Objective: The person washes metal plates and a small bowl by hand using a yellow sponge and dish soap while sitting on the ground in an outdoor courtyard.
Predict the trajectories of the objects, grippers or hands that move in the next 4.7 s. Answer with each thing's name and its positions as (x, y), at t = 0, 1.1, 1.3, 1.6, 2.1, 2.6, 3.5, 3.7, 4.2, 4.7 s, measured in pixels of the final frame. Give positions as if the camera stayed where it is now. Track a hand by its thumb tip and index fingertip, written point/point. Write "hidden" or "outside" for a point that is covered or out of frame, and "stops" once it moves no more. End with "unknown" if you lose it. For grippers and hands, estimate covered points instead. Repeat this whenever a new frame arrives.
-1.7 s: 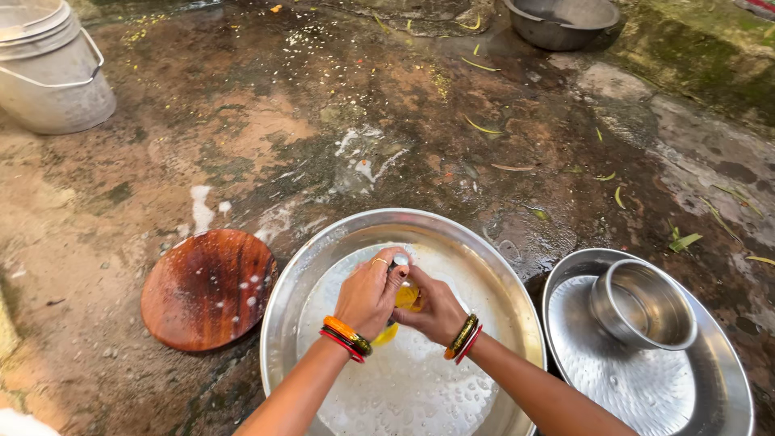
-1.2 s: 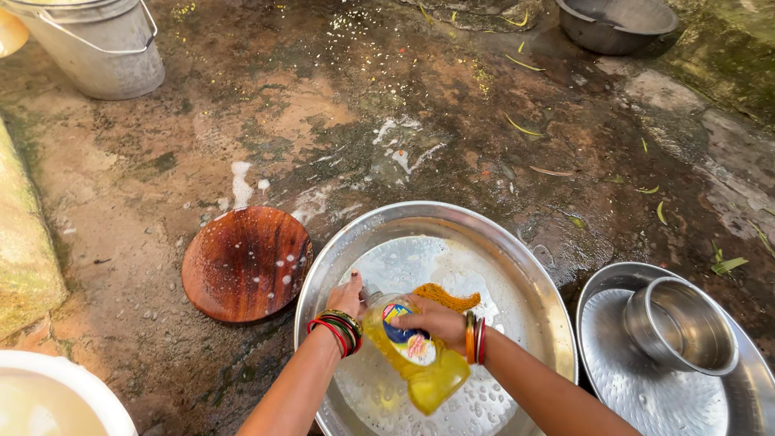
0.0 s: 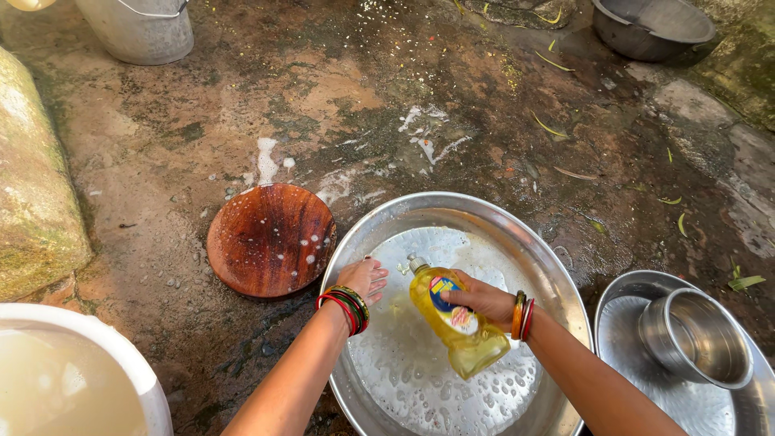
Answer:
yellow dish soap bottle: (455, 319) (603, 235) (595, 251) (600, 248) stops
yellow scrub sponge: (476, 302) (476, 302) (476, 302) (476, 302) (437, 275) (384, 278) (376, 223) (377, 219) (368, 226) (355, 248)
large steel plate: (458, 327) (458, 327) (458, 327) (458, 327) (458, 330) (456, 323) (460, 311) stops
left hand: (373, 259)/(381, 266) (490, 238)/(498, 251) (480, 241)/(488, 253) (401, 235)/(409, 240) (338, 261)/(332, 247) (351, 281)/(339, 252) (351, 282)/(336, 267) stops
right hand: (442, 294)/(431, 278) (603, 237)/(649, 223) (595, 249)/(638, 240) (567, 264)/(612, 249) (446, 270)/(438, 257) (394, 281)/(387, 264) (378, 231)/(366, 213) (380, 219)/(370, 207) (379, 210)/(380, 206) (367, 234)/(358, 229)

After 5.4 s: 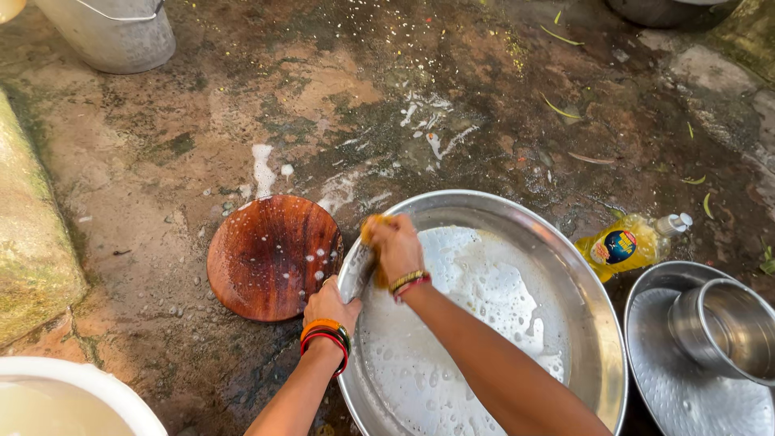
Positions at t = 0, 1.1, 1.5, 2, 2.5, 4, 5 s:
yellow scrub sponge: (374, 240) (355, 247) (367, 236) (361, 251) (360, 251) (369, 237) (363, 239)
left hand: (357, 302)/(341, 293) (359, 302)/(343, 288) (356, 297)/(337, 290) (356, 303)/(340, 292) (356, 301)/(339, 291) (353, 300)/(335, 293) (358, 303)/(337, 275)
right hand: (377, 239)/(367, 230) (352, 245)/(354, 237) (364, 226)/(370, 221) (357, 237)/(368, 230) (357, 243)/(361, 233) (368, 230)/(373, 222) (366, 239)/(370, 231)

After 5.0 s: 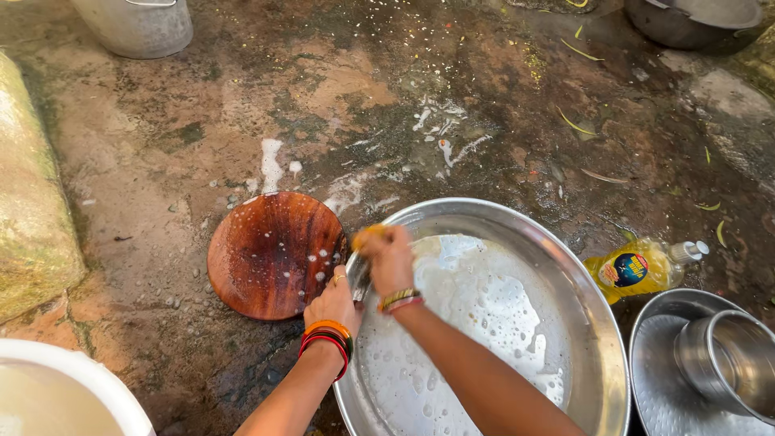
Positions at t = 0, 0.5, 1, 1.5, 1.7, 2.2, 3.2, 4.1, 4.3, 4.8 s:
yellow scrub sponge: (369, 241) (397, 227) (404, 233) (367, 279) (444, 222) (404, 233) (362, 242) (352, 251) (443, 212) (342, 266)
large steel plate: (481, 333) (481, 336) (483, 329) (479, 328) (481, 331) (462, 328) (466, 320) (469, 319) (475, 323) (473, 312)
left hand: (360, 305)/(341, 275) (360, 307)/(340, 277) (360, 303)/(340, 276) (357, 306)/(340, 275) (358, 306)/(337, 274) (352, 309)/(312, 265) (342, 330)/(307, 281) (345, 333)/(311, 285) (345, 334)/(315, 284) (347, 324)/(317, 272)
right hand: (372, 241)/(377, 234) (388, 231)/(388, 227) (370, 263)/(359, 251) (366, 271)/(368, 253) (422, 219)/(434, 212) (400, 240)/(413, 210) (352, 283)/(346, 255) (359, 276)/(348, 250) (387, 232)/(400, 201) (348, 291)/(339, 264)

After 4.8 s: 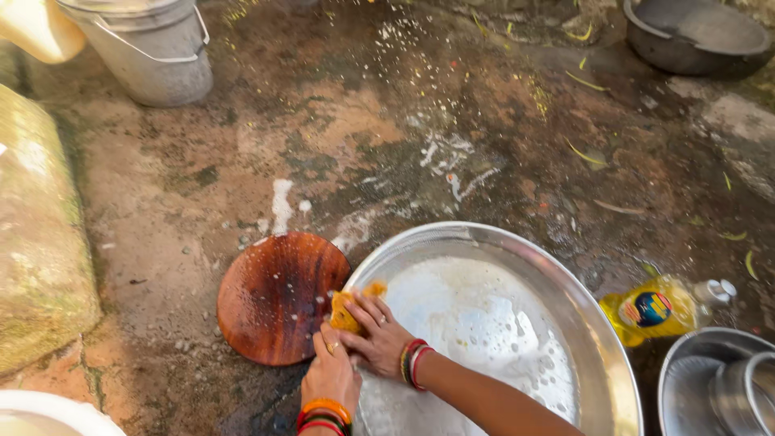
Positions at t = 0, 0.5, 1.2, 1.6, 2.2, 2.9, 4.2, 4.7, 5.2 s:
yellow scrub sponge: (350, 308) (453, 237) (353, 370) (411, 254) (352, 286) (395, 227) (368, 237) (394, 228) (349, 276)
large steel plate: (484, 356) (481, 354) (466, 356) (481, 359) (475, 344) (473, 341) (472, 348) (476, 351) (470, 340)
left hand: (355, 369)/(325, 316) (348, 366)/(320, 318) (334, 341)/(309, 328) (344, 362)/(322, 345) (368, 333)/(314, 295) (374, 341)/(319, 307) (372, 338)/(315, 311) (371, 338)/(317, 313) (363, 327)/(317, 314)
right hand: (357, 333)/(347, 306) (394, 258)/(413, 226) outside/(348, 417) (384, 290)/(395, 256) (358, 338)/(336, 318) (372, 274)/(376, 249) (346, 293)/(348, 257) (361, 261)/(364, 239) (346, 337)/(336, 307)

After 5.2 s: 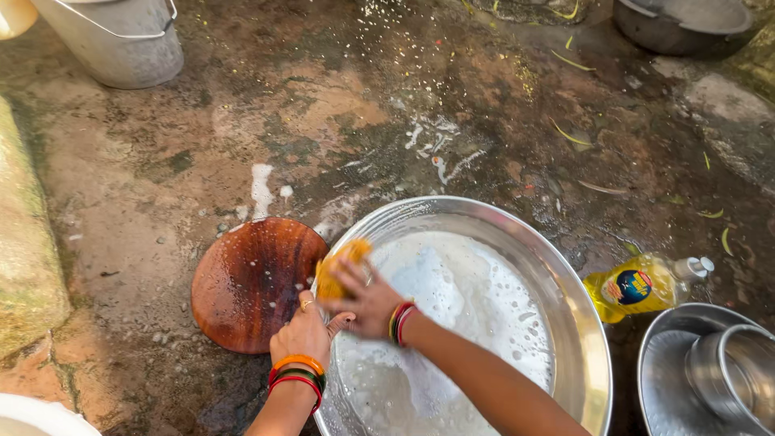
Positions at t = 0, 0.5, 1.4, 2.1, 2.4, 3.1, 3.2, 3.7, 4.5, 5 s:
yellow scrub sponge: (340, 269) (417, 255) (371, 275) (356, 295) (350, 310) (455, 340) (455, 340) (455, 340) (497, 345) (518, 371)
large steel plate: (460, 331) (462, 353) (471, 351) (463, 342) (463, 341) (427, 362) (436, 375) (466, 363) stops
small steel bowl: (741, 378) (741, 378) (741, 378) (741, 378) (741, 378) (741, 378) (741, 378) outside (631, 353) (569, 234)
left hand: (353, 319)/(307, 307) (356, 328)/(308, 319) (332, 355)/(310, 346) (331, 352)/(301, 340) (335, 309)/(311, 283) (386, 345)/(386, 307) (441, 354)/(440, 318) (564, 423)/(568, 392) (520, 374)/(520, 345) (519, 317)/(514, 287)
right hand: (337, 329)/(326, 300) (386, 296)/(395, 271) (353, 325)/(357, 289) (348, 358)/(344, 319) (356, 364)/(342, 339) (510, 331)/(511, 323) (566, 349)/(568, 349) outside/(744, 422) (638, 310)/(653, 339) (571, 239)/(572, 238)

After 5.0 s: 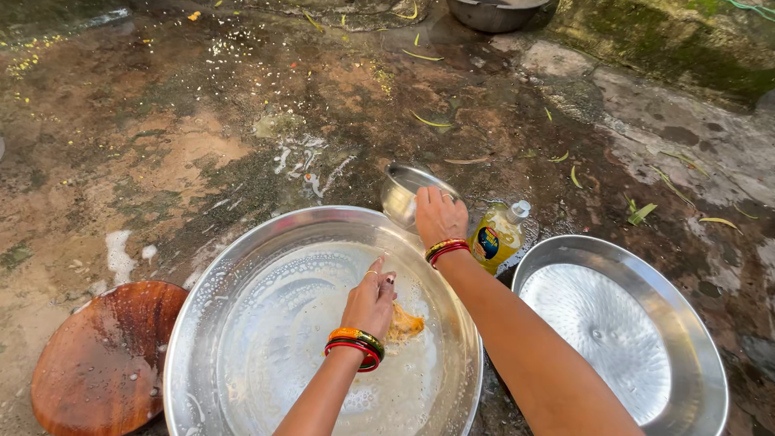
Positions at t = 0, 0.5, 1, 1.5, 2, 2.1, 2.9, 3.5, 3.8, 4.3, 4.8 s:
yellow scrub sponge: (402, 323) (402, 323) (402, 323) (402, 323) (402, 323) (402, 323) (402, 323) (402, 323) (402, 323) (400, 340) (303, 359)
small steel bowl: (415, 197) (429, 197) (435, 198) stops
medium steel plate: (618, 339) (618, 339) (625, 348) (645, 330) (694, 293) (697, 279) (610, 265) (632, 251) (473, 221) (213, 352) (277, 348)
left hand: (386, 283)/(381, 258) (392, 294)/(387, 274) (498, 323)/(498, 317) (578, 315)/(541, 276) (654, 310)/(653, 258) (652, 290)/(656, 239) (570, 304)/(578, 254) (573, 287)/(571, 244) (363, 255)/(352, 249) (104, 360)/(104, 349) (193, 374)/(181, 341)
right hand: (422, 202)/(424, 200) (443, 226)/(435, 214) (526, 361)/(536, 352) (576, 357)/(584, 336) (642, 423)/(643, 375) (639, 414)/(651, 357) (603, 304)/(596, 308) (664, 298)/(659, 318) (598, 243)/(600, 258) (381, 355)/(372, 318) (300, 415)/(307, 348)

